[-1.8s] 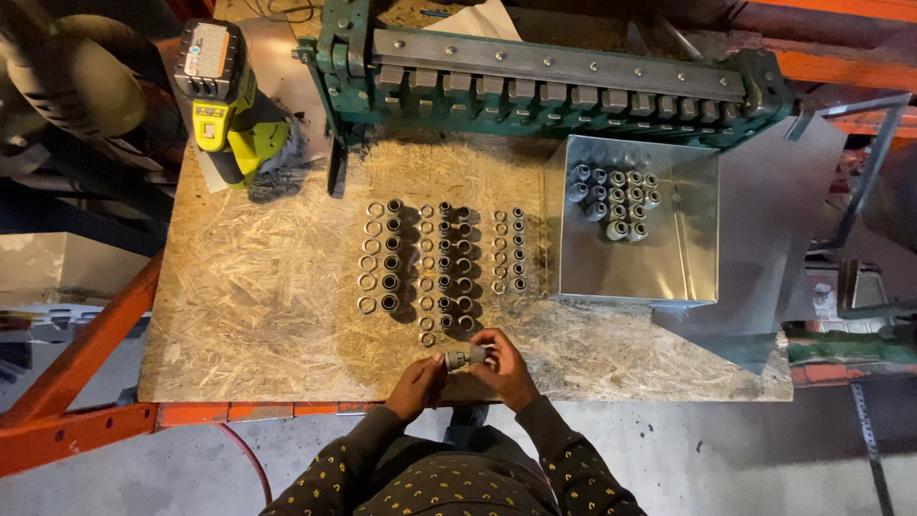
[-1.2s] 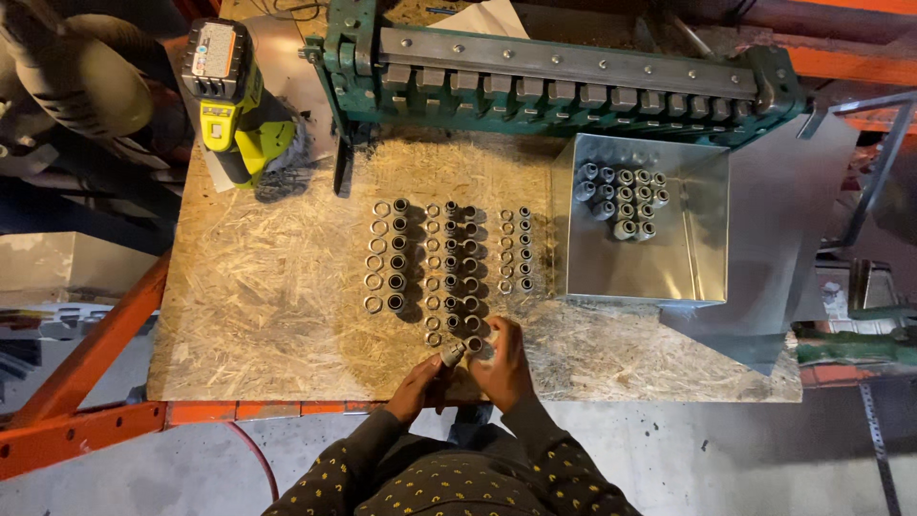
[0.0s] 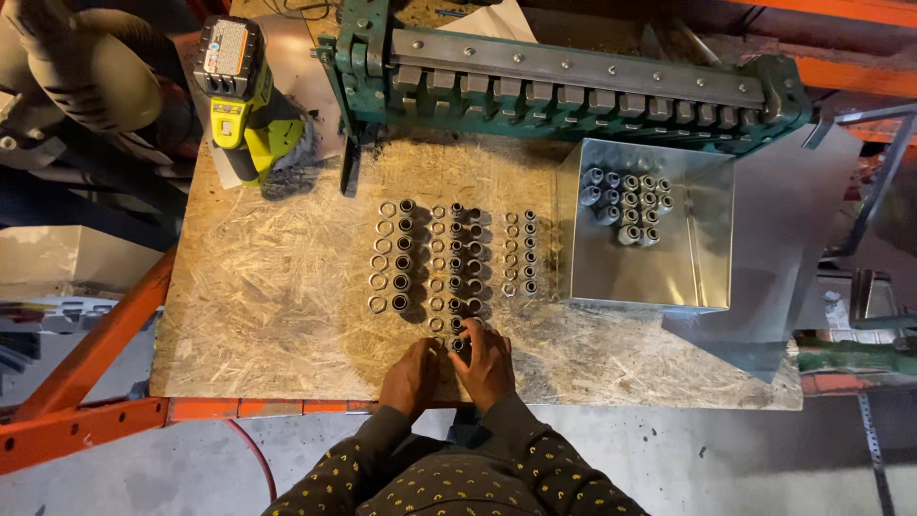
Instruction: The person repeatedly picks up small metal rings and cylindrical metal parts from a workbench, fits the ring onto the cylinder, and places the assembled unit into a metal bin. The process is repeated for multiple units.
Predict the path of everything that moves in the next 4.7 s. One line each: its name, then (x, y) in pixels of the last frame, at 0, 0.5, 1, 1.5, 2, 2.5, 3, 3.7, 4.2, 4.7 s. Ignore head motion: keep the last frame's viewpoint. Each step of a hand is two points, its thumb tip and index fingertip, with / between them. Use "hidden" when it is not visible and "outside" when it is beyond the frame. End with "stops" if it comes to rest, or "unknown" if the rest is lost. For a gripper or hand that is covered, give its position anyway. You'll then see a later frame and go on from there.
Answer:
threaded metal fitting body: (612, 212) (612, 212) (612, 212) (612, 212) (612, 212) (610, 215) (606, 222) (563, 344) (514, 363) (482, 377)
metal cap nut: (608, 216) (608, 216) (608, 216) (608, 216) (608, 216) (611, 219) (607, 225) (572, 348) (521, 365) (490, 378)
thin metal lock ring: hidden hidden hidden hidden hidden hidden hidden (555, 343) (517, 360) (478, 377)
left hand: (438, 362)/(439, 347) (436, 363)/(438, 348) (439, 360)/(436, 344) (531, 336)/(533, 320) (591, 300)/(599, 274) (591, 293)/(601, 270) (592, 293)/(601, 270) (558, 354)/(559, 336) (510, 370)/(507, 369) (484, 379)/(484, 383)
right hand: (453, 355)/(462, 325) (449, 356)/(462, 329) (501, 357)/(524, 330) (577, 340)/(598, 321) (604, 270)/(623, 252) (603, 234)/(617, 210) (601, 232)/(610, 222) (571, 341)/(565, 354) (520, 356)/(525, 370) (493, 377)/(489, 378)

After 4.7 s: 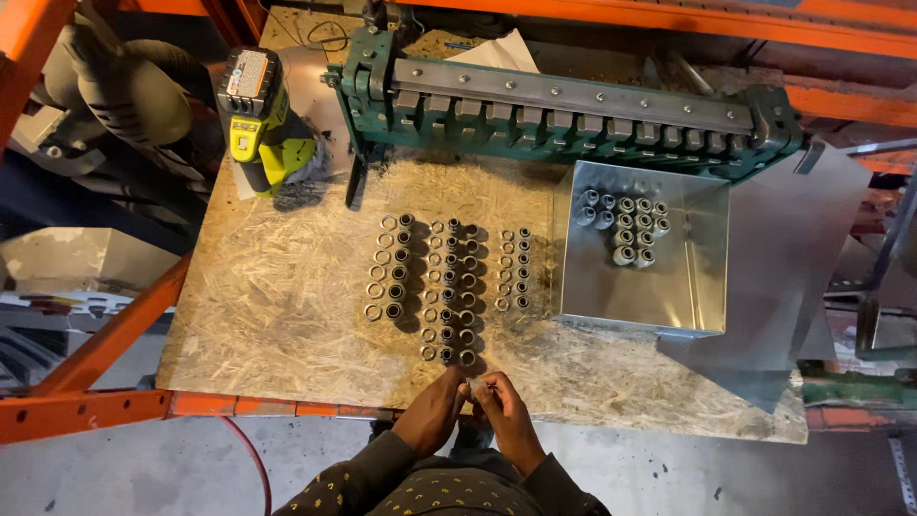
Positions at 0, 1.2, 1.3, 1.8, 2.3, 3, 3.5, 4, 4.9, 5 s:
threaded metal fitting body: (467, 386) (460, 399) (465, 396) (458, 395) (457, 391) (450, 389) (455, 388) (454, 393) stops
metal cap nut: (474, 387) (469, 399) (474, 395) (468, 394) (467, 390) (460, 389) (464, 387) (464, 394) stops
thin metal lock ring: (464, 386) (457, 399) (462, 396) (455, 395) (454, 391) (445, 389) (425, 371) stops
left hand: (467, 387)/(470, 393) (457, 402)/(448, 386) (455, 394)/(443, 384) (453, 399)/(448, 373) (455, 393)/(455, 387) (448, 391)/(449, 381) (437, 387)/(432, 361) (422, 394)/(429, 382) (446, 409)/(451, 383) (450, 410)/(453, 390)
right hand: (480, 387)/(476, 389) (472, 399)/(469, 390) (474, 399)/(472, 390) (470, 395)/(467, 386) (465, 399)/(466, 383) (457, 400)/(461, 383) (463, 398)/(465, 381) (463, 403)/(467, 386) (458, 394)/(448, 395) (474, 389)/(476, 379)

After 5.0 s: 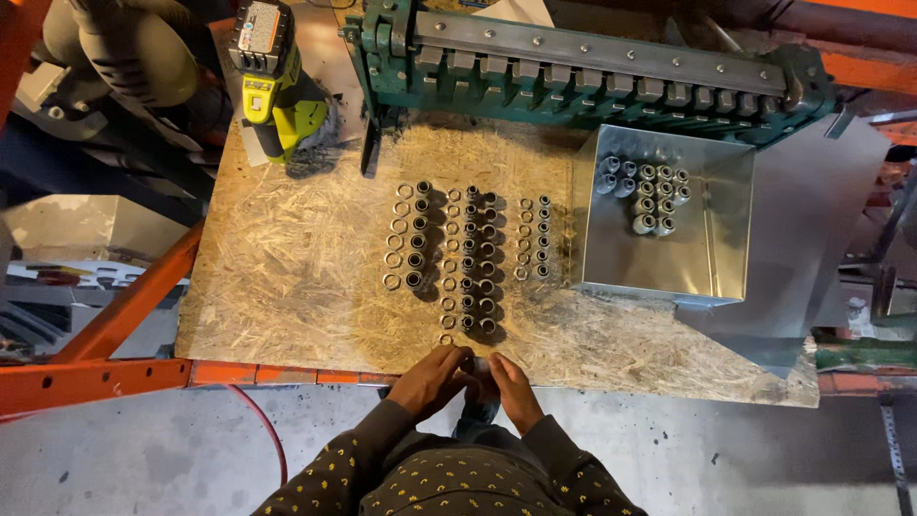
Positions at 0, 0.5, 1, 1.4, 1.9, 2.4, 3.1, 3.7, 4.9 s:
left hand: (471, 378)/(472, 359) (471, 378)/(469, 359) (464, 375)/(466, 370) (462, 355)/(454, 371) (463, 357)/(454, 371) (472, 359)/(464, 371) (465, 355)/(460, 371) (468, 362)/(456, 375) (466, 355)/(462, 375)
right hand: (492, 357)/(492, 349) (484, 354)/(475, 348) (483, 355)/(474, 346) (468, 361)/(469, 345) (477, 360)/(471, 350) (472, 368)/(465, 353) (475, 361)/(468, 343) (478, 376)/(476, 347) (486, 358)/(472, 355)

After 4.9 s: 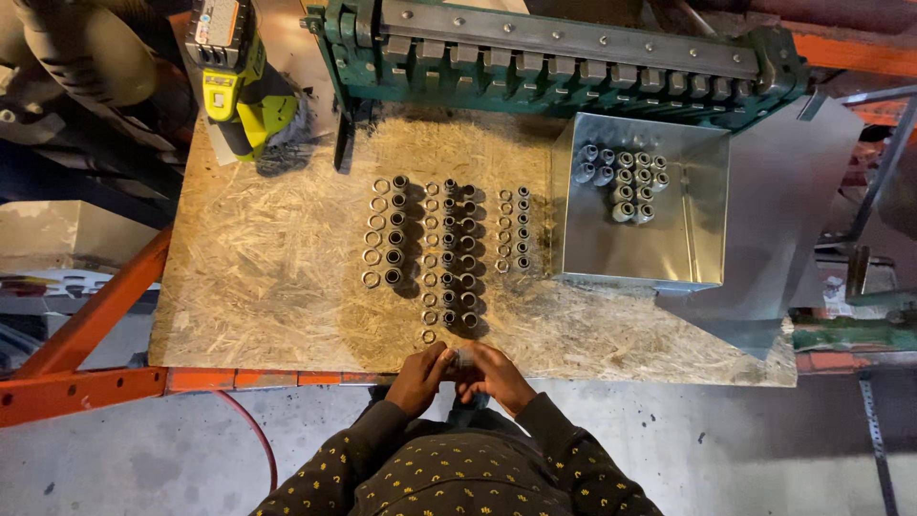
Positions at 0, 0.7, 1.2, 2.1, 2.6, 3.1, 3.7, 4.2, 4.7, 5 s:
threaded metal fitting body: (453, 361) (453, 363) (450, 359) (452, 356) (451, 342) stops
metal cap nut: (464, 360) (464, 363) (462, 360) (472, 362) (468, 350) (467, 346) (477, 347) (469, 340) stops
left hand: (448, 350)/(445, 370) (451, 354)/(446, 373) (451, 350)/(442, 381) (438, 346)/(437, 378) (432, 356)/(429, 348) (430, 356)/(427, 344) (430, 353)/(427, 340) stops
right hand: (469, 352)/(455, 350) (461, 362)/(458, 348) (460, 356)/(456, 349) (446, 366)/(451, 352) (447, 352)/(458, 336) (444, 352)/(458, 331) (474, 358)/(479, 333) (467, 354)/(478, 337) stops

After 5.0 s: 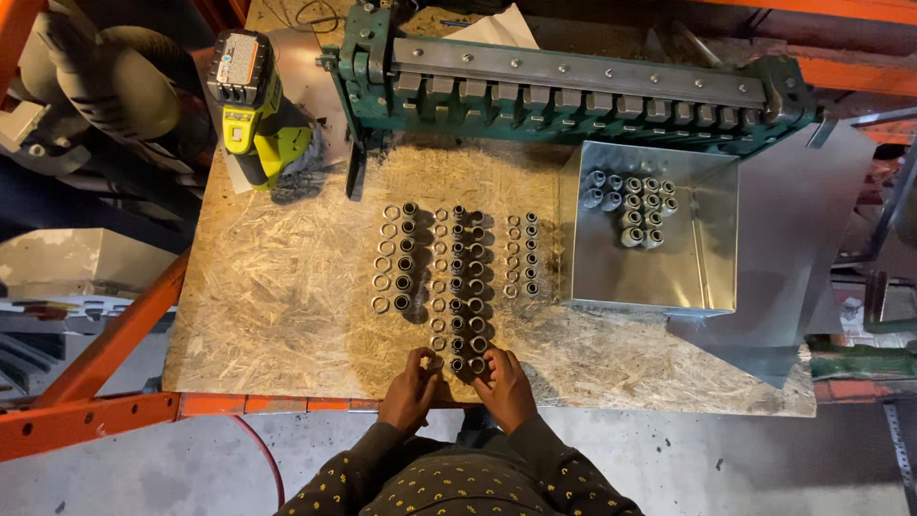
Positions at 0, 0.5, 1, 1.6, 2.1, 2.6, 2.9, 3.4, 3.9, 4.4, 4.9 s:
cylindrical metal fitting with cap: (593, 198) (593, 198) (593, 198) (592, 194) (600, 219) (534, 354) (530, 373) (515, 389) (510, 408) (503, 402) (510, 407)
thin metal lock ring: hidden hidden hidden hidden hidden (522, 355) (518, 372) (503, 387) (497, 405) (487, 400) (497, 405)
left hand: (439, 375)/(433, 360) (437, 373)/(431, 356) (433, 379)/(428, 364) (428, 386)/(418, 368) (426, 382)/(417, 367) (516, 371)/(514, 341) (516, 382)/(511, 375) (507, 402)/(497, 401) (498, 412)/(505, 405) (485, 404)/(485, 418) (503, 415)/(510, 396)
right hand: (474, 379)/(482, 359) (514, 350)/(522, 332) (608, 242)/(610, 224) (587, 211)/(596, 182) (591, 221)/(605, 205) (546, 354)/(528, 346) (536, 366)/(526, 373) (515, 392)/(508, 381) (507, 408)/(501, 395) (508, 415)/(503, 388) (513, 401)/(499, 392)

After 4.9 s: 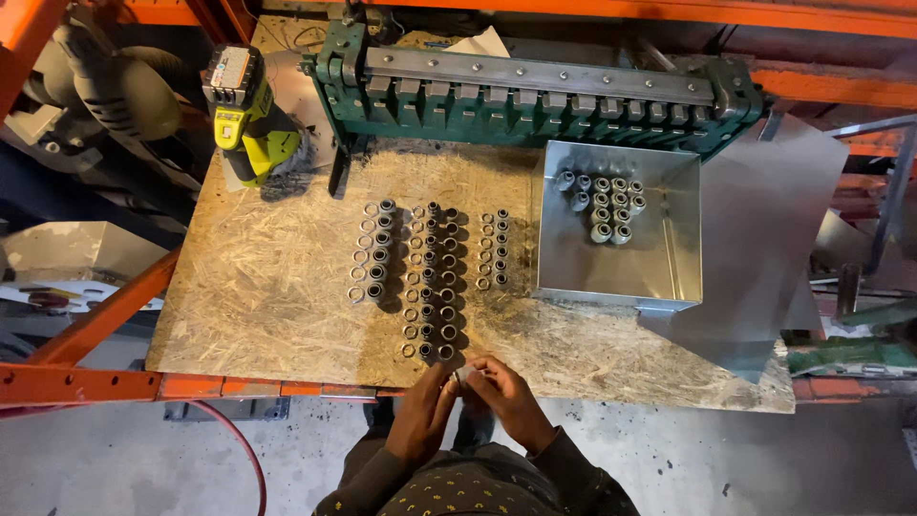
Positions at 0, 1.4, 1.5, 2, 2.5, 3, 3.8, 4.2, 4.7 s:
cylindrical metal fitting with cap: (464, 377) (475, 383) (476, 380) (468, 378) (461, 395) (458, 398) (445, 388) (443, 385) (449, 390)
thin metal lock ring: (454, 378) (464, 385) (464, 382) (457, 380) (448, 394) (440, 400) (406, 374) stops
left hand: (456, 383)/(468, 370) (453, 376)/(462, 398) (463, 383)/(460, 372) (458, 390)/(456, 373) (447, 386)/(446, 400) (448, 409)/(447, 396) (412, 384)/(410, 371) (424, 388)/(419, 367) (452, 402)/(450, 387)
right hand: (470, 374)/(461, 370) (470, 390)/(465, 375) (472, 386)/(469, 368) (463, 385)/(462, 369) (462, 406)/(455, 387) (452, 410)/(457, 393) (442, 399)/(452, 384) (442, 393)/(447, 380) (457, 382)/(449, 393)

